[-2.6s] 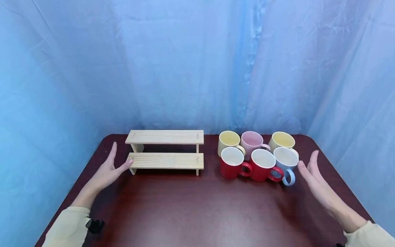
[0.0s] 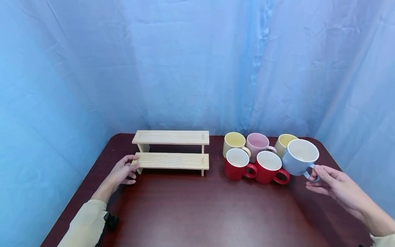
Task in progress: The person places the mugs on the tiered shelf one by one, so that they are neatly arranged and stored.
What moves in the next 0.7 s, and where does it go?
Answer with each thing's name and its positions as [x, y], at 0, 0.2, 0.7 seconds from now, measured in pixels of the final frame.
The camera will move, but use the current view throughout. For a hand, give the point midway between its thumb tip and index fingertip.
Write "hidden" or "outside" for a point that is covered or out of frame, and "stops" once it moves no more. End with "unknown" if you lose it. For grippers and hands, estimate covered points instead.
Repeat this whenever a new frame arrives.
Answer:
light blue mug: [300, 157] [301, 149] [271, 128]
right hand: [314, 173] [318, 164] [288, 144]

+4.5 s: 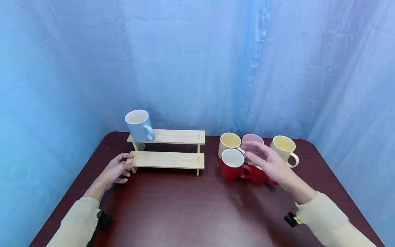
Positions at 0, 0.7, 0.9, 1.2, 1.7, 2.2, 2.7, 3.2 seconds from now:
red mug with white interior: [259, 172] [259, 172] [259, 172] [262, 168] [262, 168] [262, 168] [262, 168] [265, 160]
right hand: [247, 149] [277, 170] [275, 174] [275, 175] [275, 177] [277, 178] [276, 179] [281, 173]

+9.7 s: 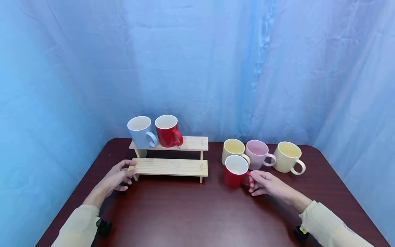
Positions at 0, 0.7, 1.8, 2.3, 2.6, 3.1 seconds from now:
red mug with white interior: [236, 172] [235, 171] [226, 141] [210, 128] [201, 128] [196, 130]
right hand: [253, 178] [252, 179] [243, 153] [225, 139] [216, 137] [208, 137]

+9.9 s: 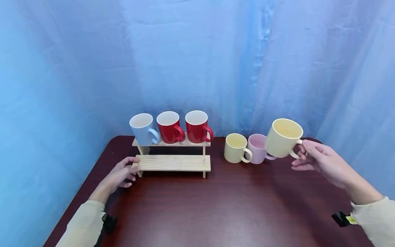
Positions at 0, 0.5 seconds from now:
pale yellow mug: [283, 138] [264, 137]
right hand: [303, 151] [285, 149]

